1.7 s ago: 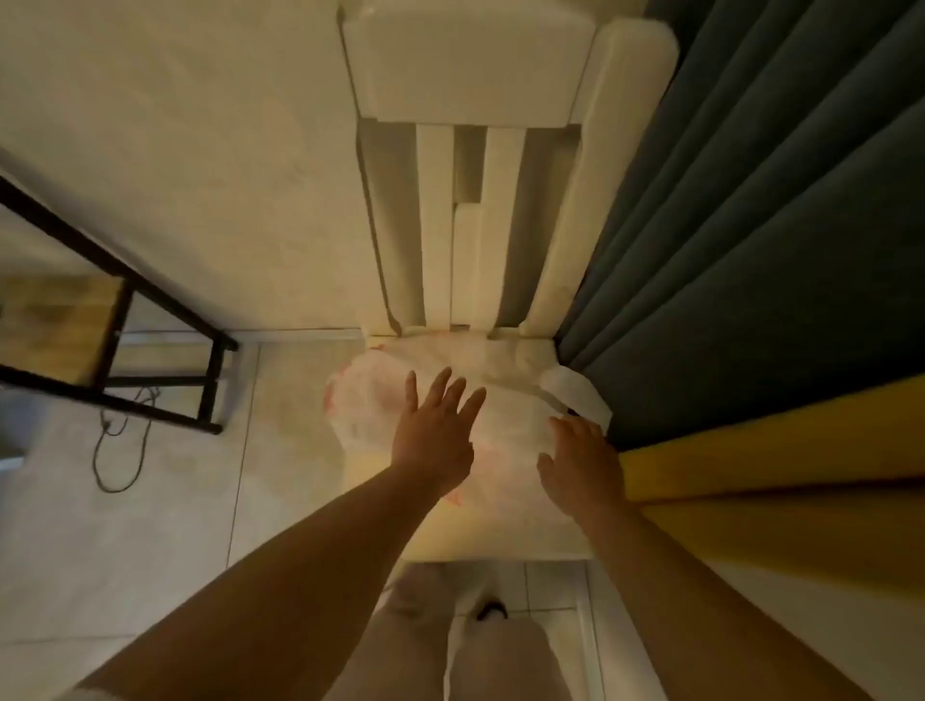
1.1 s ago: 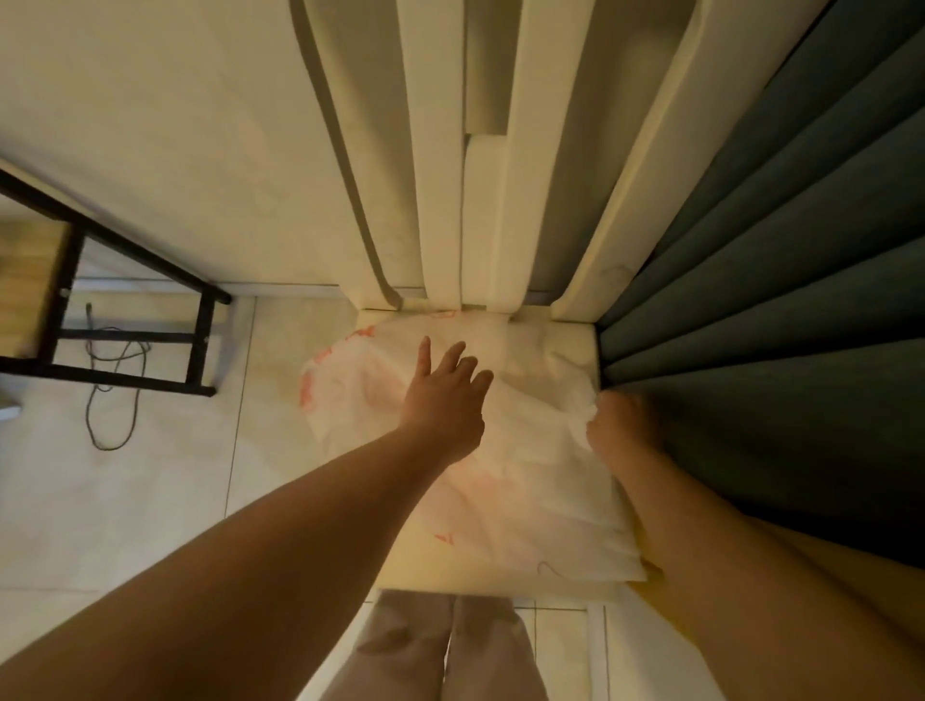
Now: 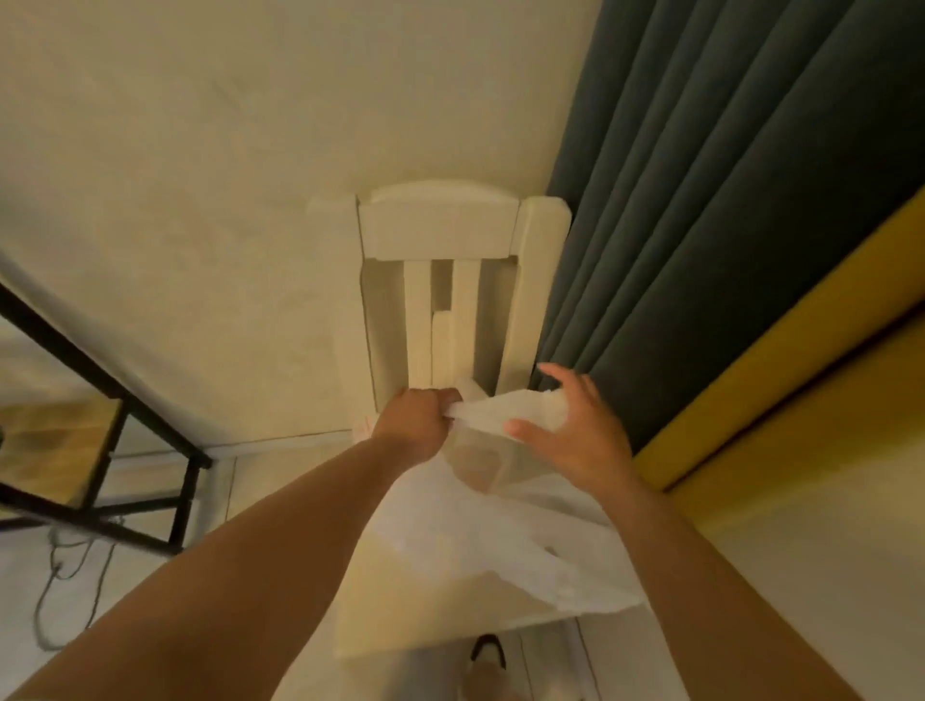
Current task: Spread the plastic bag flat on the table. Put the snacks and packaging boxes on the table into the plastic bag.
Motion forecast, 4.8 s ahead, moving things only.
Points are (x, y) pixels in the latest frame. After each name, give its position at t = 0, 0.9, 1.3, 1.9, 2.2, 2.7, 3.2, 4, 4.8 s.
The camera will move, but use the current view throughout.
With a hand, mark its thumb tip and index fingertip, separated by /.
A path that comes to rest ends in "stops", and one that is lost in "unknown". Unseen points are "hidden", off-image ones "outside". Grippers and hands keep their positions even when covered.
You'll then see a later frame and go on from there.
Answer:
white plastic bag: (491, 506) outside hidden hidden hidden hidden hidden hidden hidden
left hand: (443, 406)/(460, 403) outside unknown
right hand: (502, 420)/(527, 362) outside unknown

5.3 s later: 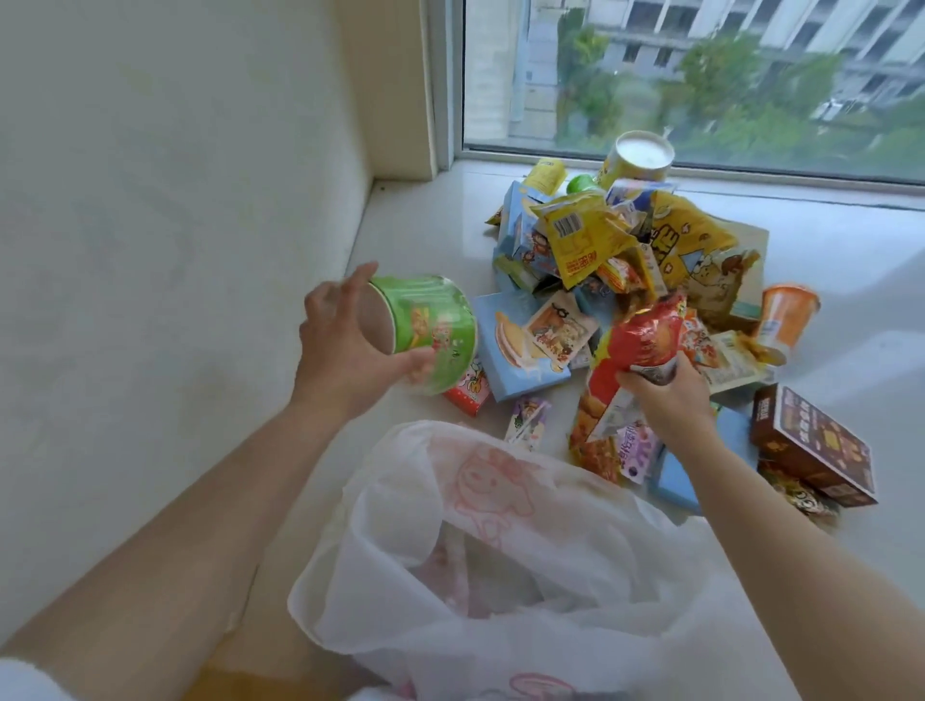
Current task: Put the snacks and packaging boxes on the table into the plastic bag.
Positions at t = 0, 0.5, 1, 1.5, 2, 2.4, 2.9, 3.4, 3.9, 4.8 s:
white plastic bag: (513, 578) (513, 578) (513, 578) (474, 583) (484, 598) (514, 563) (512, 578) (505, 584) (498, 581) (498, 581)
green instant noodle cup: (416, 332) (455, 569) (383, 531) (428, 580) stops
red and silver snack bag: (632, 369) (580, 540) (591, 587) (655, 582) (595, 549) (568, 594) (530, 646) (546, 631) stops
left hand: (430, 352)/(375, 261) (468, 632)/(481, 515) (389, 600)/(432, 515) (516, 549)/(563, 496) (558, 454)/(562, 454) (540, 415)/(547, 414) (556, 449)/(574, 441) (567, 464)/(576, 466) (615, 472)/(627, 404) (615, 447)/(587, 410)
right hand: (614, 369)/(634, 356) (570, 551)/(585, 513) (601, 606)/(610, 562) (637, 634)/(674, 588) (590, 570)/(598, 529) (578, 616)/(588, 555) (557, 652)/(564, 597) (671, 579)/(665, 553) (691, 437)/(715, 431) (761, 497)/(781, 506)

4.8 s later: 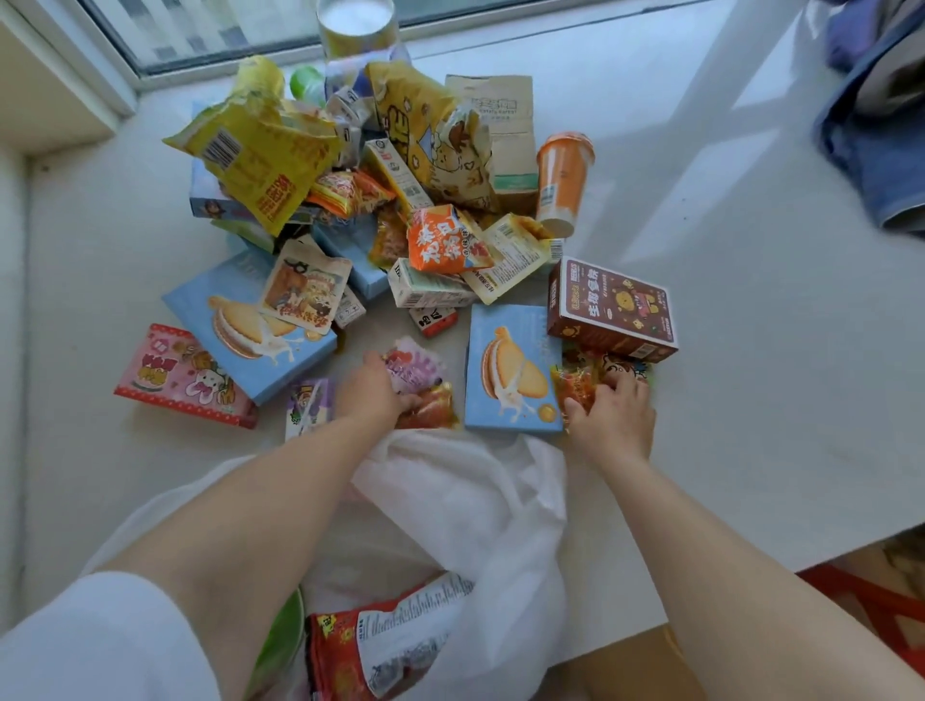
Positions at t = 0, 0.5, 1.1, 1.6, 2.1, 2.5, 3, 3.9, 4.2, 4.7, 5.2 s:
pink and orange snack packets: (419, 383) (423, 372) (404, 348) (286, 466) (275, 519) (274, 516) (256, 508) (256, 508) (256, 508) hidden hidden
yellow-orange snack packets: (600, 379) (590, 374) (596, 390) (419, 543) (405, 541) (401, 493) (396, 531) stops
pink cartoon rabbit box: (188, 376) (188, 376) (188, 376) (188, 376) (188, 376) (188, 376) (188, 376) (179, 404) (74, 389) (285, 489) (233, 495)
small purple and white carton: (308, 408) (308, 408) (308, 408) (308, 408) (308, 408) (308, 408) (308, 408) (312, 397) (303, 384) (367, 571) (433, 658)
left hand: (419, 397)/(380, 366) (424, 371)/(385, 356) (404, 353)/(363, 344) (284, 475)/(252, 425) (243, 498)/(283, 450) (237, 493)/(288, 449) (227, 395)/(227, 376) (183, 442)/(180, 355) (113, 437)/(24, 364) (315, 558)/(266, 434) (303, 540)/(278, 437)
right hand: (571, 391)/(597, 389) (571, 391)/(610, 349) (583, 408)/(609, 378) (409, 552)/(406, 492) (386, 542)/(375, 473) (408, 486)/(394, 442) (316, 404)/(333, 380) (302, 395)/(337, 385) (297, 380)/(333, 352) (354, 580)/(392, 517) (434, 672)/(437, 586)

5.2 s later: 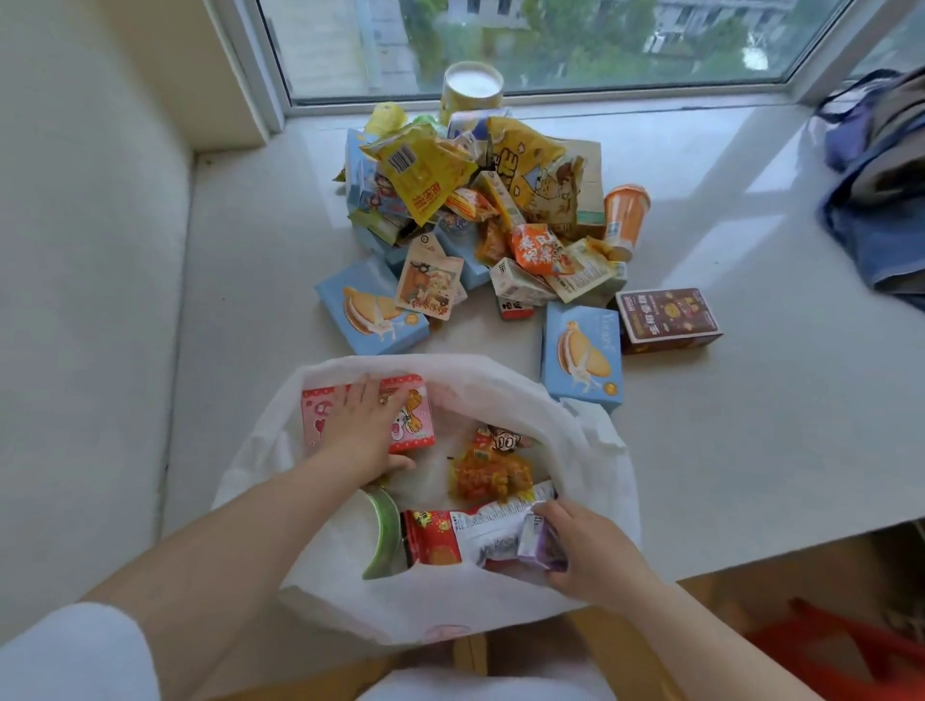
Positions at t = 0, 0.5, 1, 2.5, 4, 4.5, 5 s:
pink cartoon rabbit box: (367, 415) (368, 418) (342, 406) stops
small purple and white carton: (539, 539) (524, 570) (540, 538) (540, 538) (540, 538) (540, 538) hidden
light blue yogurt cake box: (582, 354) (582, 354) (582, 354) (574, 358) (428, 446) (399, 421) (397, 415)
brown cartoon bear box: (668, 318) (668, 318) (668, 318) (660, 351) (551, 497) (527, 430) (476, 509)
left hand: (419, 458)/(406, 376) (427, 461)/(432, 401) (476, 410)/(479, 361) (562, 328)/(527, 350) (434, 453)/(424, 398) (400, 423)/(381, 374) (391, 421)/(372, 386)
right hand: (530, 563)/(527, 505) (519, 595)/(514, 566) (526, 446)/(522, 458) (645, 317)/(692, 325) (525, 453)/(548, 455) (507, 429)/(526, 404) (467, 526)/(448, 489)

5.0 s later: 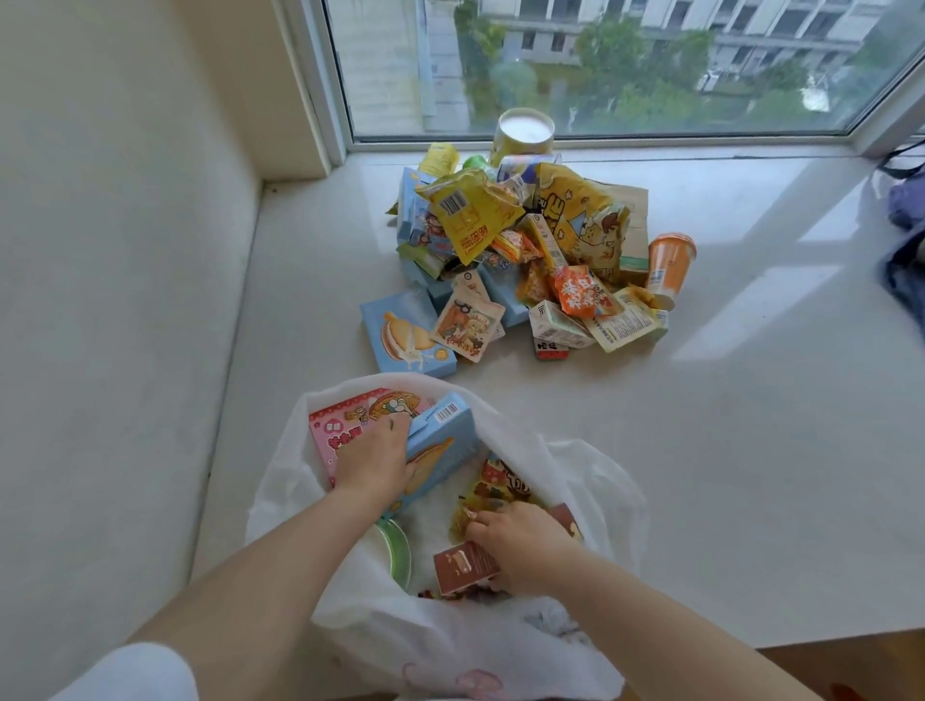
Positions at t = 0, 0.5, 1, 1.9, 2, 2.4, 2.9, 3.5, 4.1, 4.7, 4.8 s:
white plastic bag: (441, 549) (441, 549) (441, 549) (474, 518) (473, 517) (474, 521) (461, 496) stops
light blue yogurt cake box: (428, 448) (432, 449) (441, 451) (492, 433) (489, 439) (487, 441) (475, 459) stops
brown cartoon bear box: (499, 552) (495, 556) (502, 519) stops
light blue yogurt cake box: (408, 335) (408, 335) (408, 335) (408, 335) (408, 335) (408, 335) (408, 335) (407, 334) (407, 284) (402, 343) (416, 355)
small white carton and beige snack packet: (470, 318) (470, 318) (470, 318) (470, 318) (470, 318) (470, 318) (470, 318) (452, 324) (447, 292) (492, 355) (490, 380)
left hand: (422, 454)/(407, 417) (422, 455)/(411, 408) (438, 459)/(421, 417) (501, 440)/(508, 397) (498, 447)/(505, 403) (507, 443)/(495, 404) (409, 316)/(402, 320) (412, 320)/(400, 339) (412, 269)/(390, 277) (406, 356)/(375, 352) (422, 377)/(381, 379)
right hand: (489, 569)/(472, 528) (462, 528)/(458, 494) (535, 473)/(558, 439) (632, 415)/(635, 427) (639, 402)/(641, 408) (601, 388)/(605, 381) (505, 301)/(495, 300) (445, 325)/(477, 309) (436, 296)/(458, 267) (475, 386)/(507, 352) (486, 423)/(499, 373)

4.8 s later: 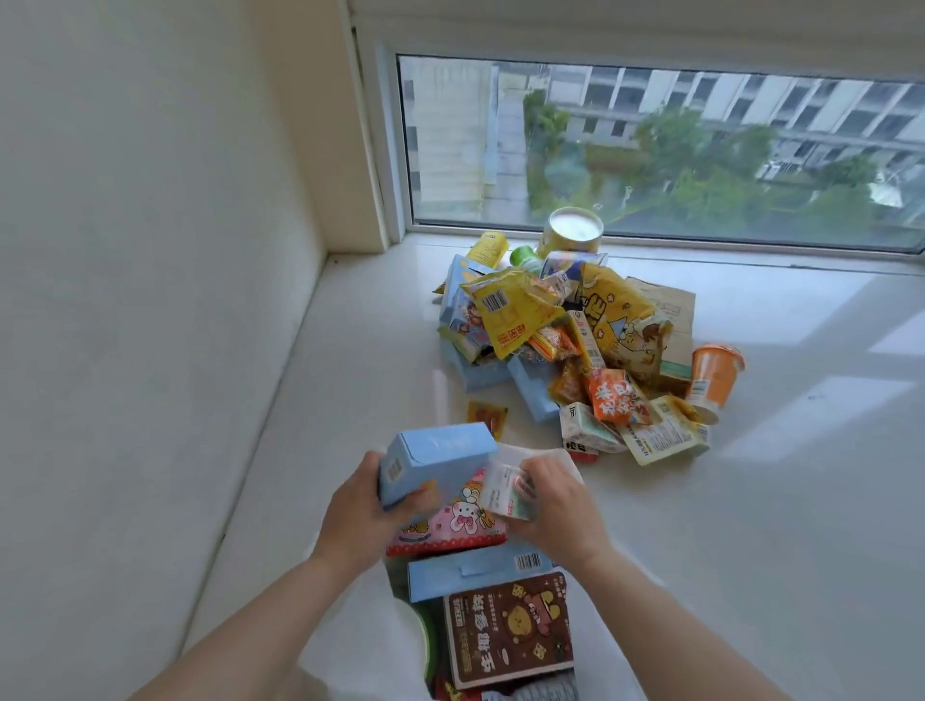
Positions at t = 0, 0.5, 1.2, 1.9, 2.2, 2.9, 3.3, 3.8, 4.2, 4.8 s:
light blue yogurt cake box: (434, 465) (410, 493) (430, 532) (438, 523) stops
small white carton and beige snack packet: (509, 489) (505, 522) (485, 532) (428, 498) (343, 525) (299, 543) (333, 599) (349, 586) hidden hidden
small amber snack packet: (487, 419) (487, 419) (487, 419) (487, 419) (487, 419) (487, 419) (487, 419) (487, 419) (488, 414) (523, 415)
left hand: (438, 485)/(398, 478) (428, 491)/(422, 458) (467, 489)/(450, 451) (367, 620)/(337, 621) (294, 633)/(292, 630) (266, 597)/(260, 597) (275, 585)/(280, 586) (431, 408)/(435, 409) (498, 428)/(478, 411) (529, 408)/(519, 407)
right hand: (500, 533)/(519, 483) (513, 562)/(510, 509) (495, 539)/(476, 490) (420, 477)/(444, 449) (334, 525)/(372, 502) (285, 580)/(312, 535) (321, 561)/(314, 562) (530, 425)/(519, 426) (597, 391)/(625, 376) (594, 395)/(620, 374)

